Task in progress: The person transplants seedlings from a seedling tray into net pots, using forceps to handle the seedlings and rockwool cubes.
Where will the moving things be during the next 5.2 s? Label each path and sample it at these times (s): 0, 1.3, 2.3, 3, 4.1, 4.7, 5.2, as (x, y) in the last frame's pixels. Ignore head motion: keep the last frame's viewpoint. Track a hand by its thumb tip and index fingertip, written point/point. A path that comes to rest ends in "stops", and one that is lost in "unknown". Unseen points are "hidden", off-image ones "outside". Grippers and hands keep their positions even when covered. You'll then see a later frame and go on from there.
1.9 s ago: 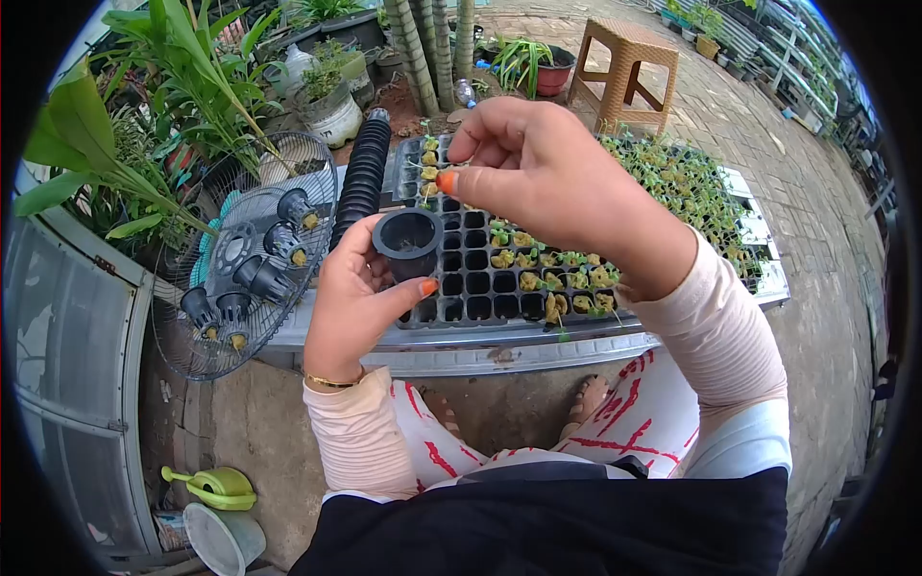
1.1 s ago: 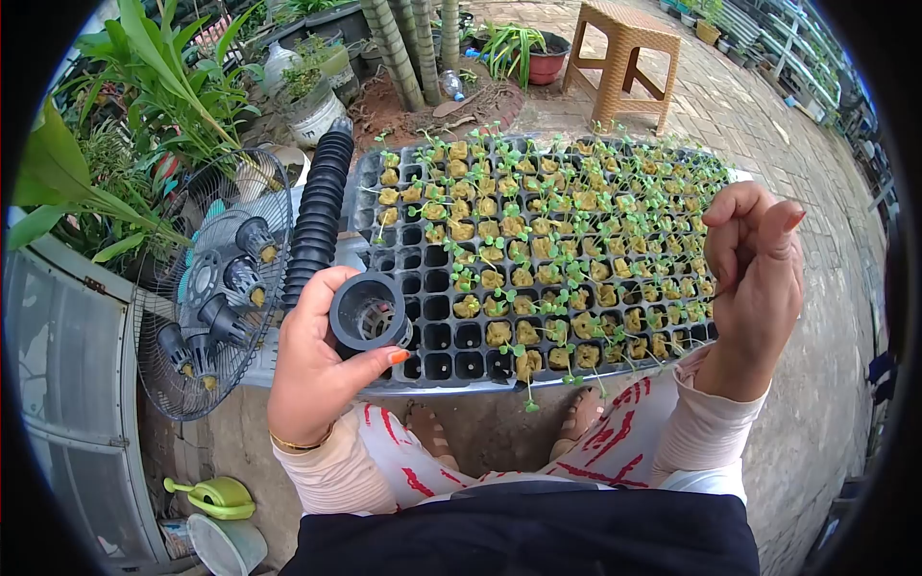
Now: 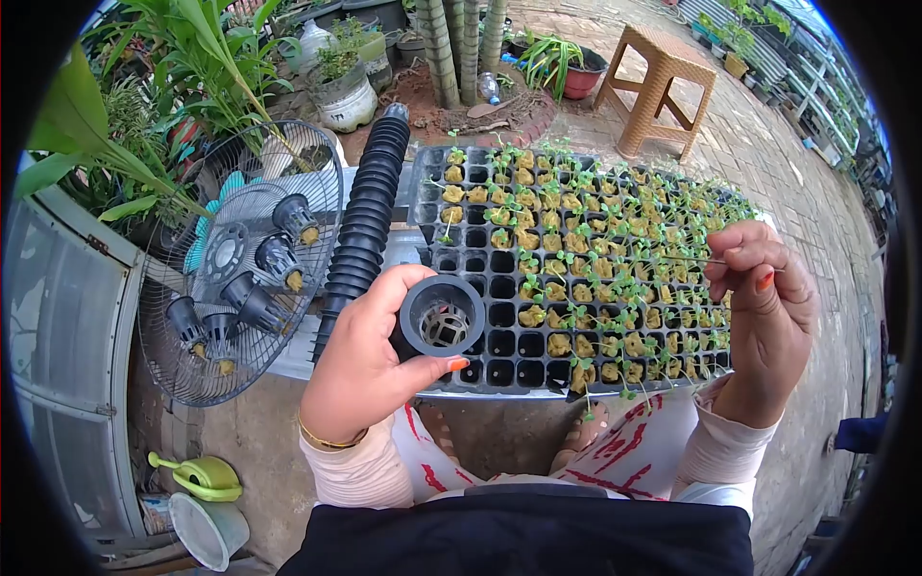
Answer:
black slotted net pot: (439, 317) (454, 313) (454, 313) (454, 313) (454, 313) (483, 305) (480, 293)
seedling in rockwool cube: (559, 344) (559, 344) (559, 344) (567, 344) (634, 349) (655, 313) (644, 339)
thin metal forceps: (691, 261) (640, 322) hidden (599, 330) hidden hidden hidden
left hand: (455, 359)/(445, 287) (459, 482)/(396, 371) (558, 365)/(552, 336) (554, 360)/(551, 335) (580, 455)/(506, 330) (468, 307)/(439, 238) (418, 289)/(458, 244)
right hand: (767, 270)/(730, 252) (663, 317)/(660, 305) (611, 322)/(599, 312) (622, 300)/(611, 293) (649, 373)/(658, 341) (666, 342)/(680, 312) (664, 358)/(673, 342)

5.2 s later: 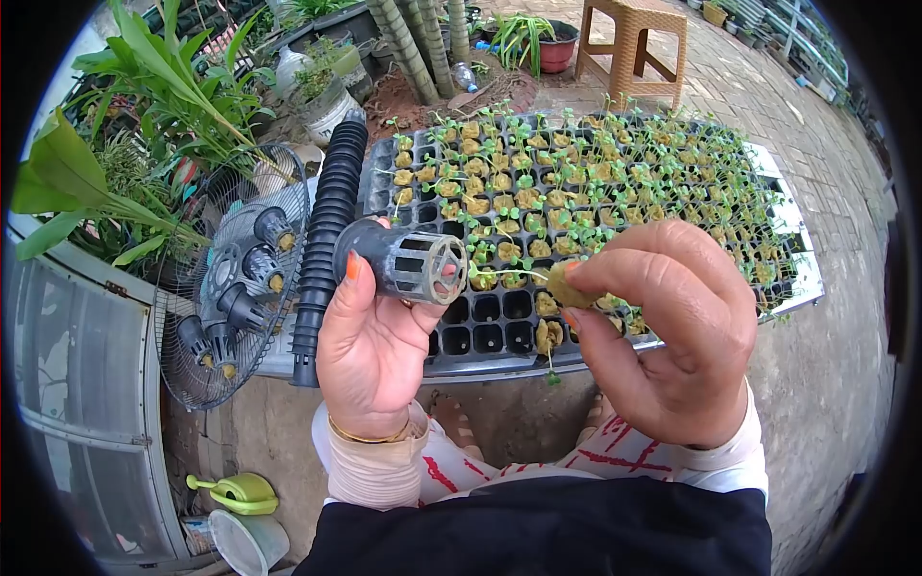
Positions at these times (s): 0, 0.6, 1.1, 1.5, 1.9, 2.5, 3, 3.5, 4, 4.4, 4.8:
black slotted net pot: (401, 264) (424, 270) (442, 273) (444, 275) (441, 274) (450, 278) (442, 280) stops
seedling in rockwool cube: (571, 284) (557, 287) (529, 290) (517, 292) (512, 290) (525, 296) (523, 302) (513, 298) (527, 301) (520, 300) (514, 297)
left hand: (333, 266)/(376, 223) (379, 273)/(389, 221) (395, 274)/(420, 226) (395, 276)/(424, 225) (405, 282)/(416, 224) (421, 288)/(416, 224) (409, 285)/(404, 224) (416, 280)/(405, 224) (416, 284)/(406, 224) (415, 281)/(410, 223) (418, 276)/(402, 220)
right hand: (602, 304)/(591, 278) (593, 309)/(580, 281) (564, 310)/(551, 282) (545, 310)/(535, 289) (544, 316)/(533, 300) (553, 313)/(546, 282) (545, 314)/(542, 292) (543, 305)/(536, 288) (555, 314)/(555, 287) (555, 312)/(549, 299) (550, 315)/(546, 302)

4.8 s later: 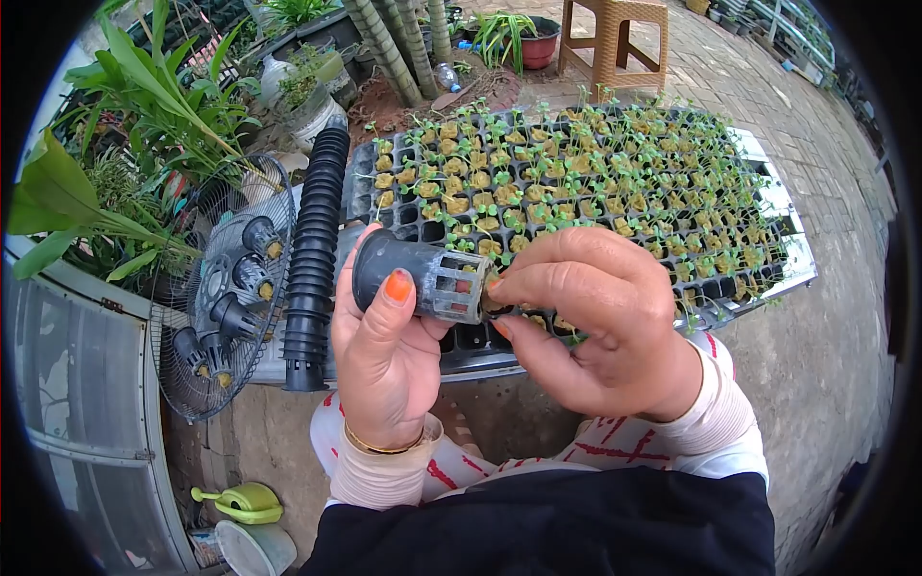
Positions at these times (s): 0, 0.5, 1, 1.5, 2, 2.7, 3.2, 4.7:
black slotted net pot: (419, 278) (419, 278) (429, 296) (429, 305) (513, 276) (540, 241) (528, 243) (161, 260)
seedling in rockwool cube: (490, 292) (501, 278) (520, 297) (488, 282) (491, 282) (481, 293) (487, 296) (174, 298)
left hand: (393, 276)/(380, 223) (401, 294)/(362, 214) (439, 341)/(348, 201) (480, 339)/(277, 227) (523, 358)/(351, 244) (456, 306)/(499, 263) (446, 309)/(480, 266) (154, 258)/(166, 246)
right hand: (527, 308)/(519, 295) (534, 316)/(536, 277) (534, 310)/(520, 229) (542, 314)/(501, 231) (544, 351)/(531, 217) (645, 249)/(546, 167) (618, 249)/(536, 175) (173, 269)/(192, 255)

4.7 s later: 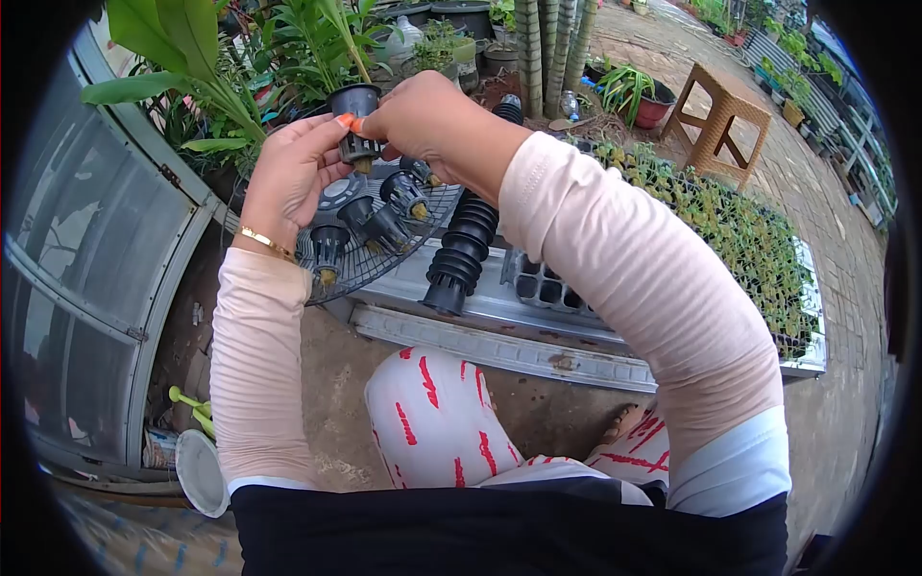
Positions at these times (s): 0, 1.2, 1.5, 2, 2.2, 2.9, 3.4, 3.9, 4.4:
black slotted net pot: (357, 124) (389, 145) (395, 150) stops
seedling in rockwool cube: (363, 164) (423, 166) (439, 167) (439, 167) hidden hidden hidden hidden hidden
thin metal forceps: hidden (653, 144) (724, 244) (703, 259) (692, 259) (676, 261) (678, 265) hidden hidden
left hand: (338, 120)/(349, 118) (531, 61)/(499, 30) unknown
right hand: (358, 140)/(377, 140) (701, 133)/(663, 142) (749, 216)/(727, 214) (716, 243)/(713, 243) (707, 243)/(701, 252) (690, 253)/(691, 256) (693, 255)/(690, 256) (684, 270)/(675, 272) (683, 271)/(676, 268)

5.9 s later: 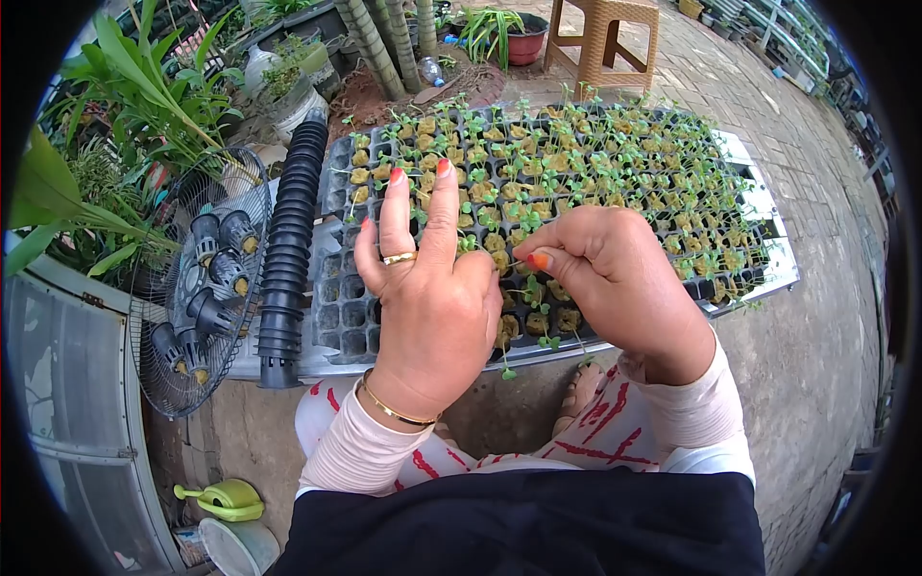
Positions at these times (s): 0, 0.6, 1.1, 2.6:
seedling in rockwool cube: (507, 289) (505, 252) (517, 275) (522, 247)
black slotted net pot: (278, 372) (278, 372) (278, 372) (274, 402)
thin metal forceps: (519, 271) (590, 246) hidden hidden
left hand: (479, 279)/(478, 273) (470, 274)/(464, 266) (481, 296)/(449, 282) (290, 419)/(264, 398)
right hand: (541, 258)/(529, 250) (646, 204)/(621, 232) (535, 285)/(507, 231) (520, 264)/(503, 214)

